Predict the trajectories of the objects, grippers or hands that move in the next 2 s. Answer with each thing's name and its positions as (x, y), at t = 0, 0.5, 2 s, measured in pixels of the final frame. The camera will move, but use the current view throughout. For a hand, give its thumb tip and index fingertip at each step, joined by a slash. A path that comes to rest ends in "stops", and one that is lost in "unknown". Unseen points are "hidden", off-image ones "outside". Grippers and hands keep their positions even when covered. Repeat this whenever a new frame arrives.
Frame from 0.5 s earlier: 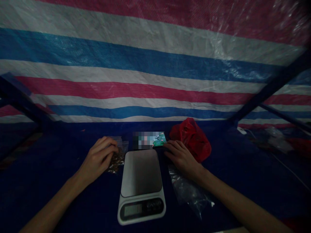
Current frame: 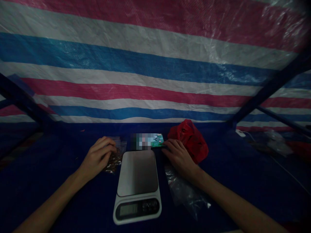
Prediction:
left hand: (110, 149)/(116, 154) (111, 149)/(116, 153) (104, 147)/(110, 152)
right hand: (165, 154)/(162, 151) (167, 153)/(166, 152) (194, 133)/(186, 131)

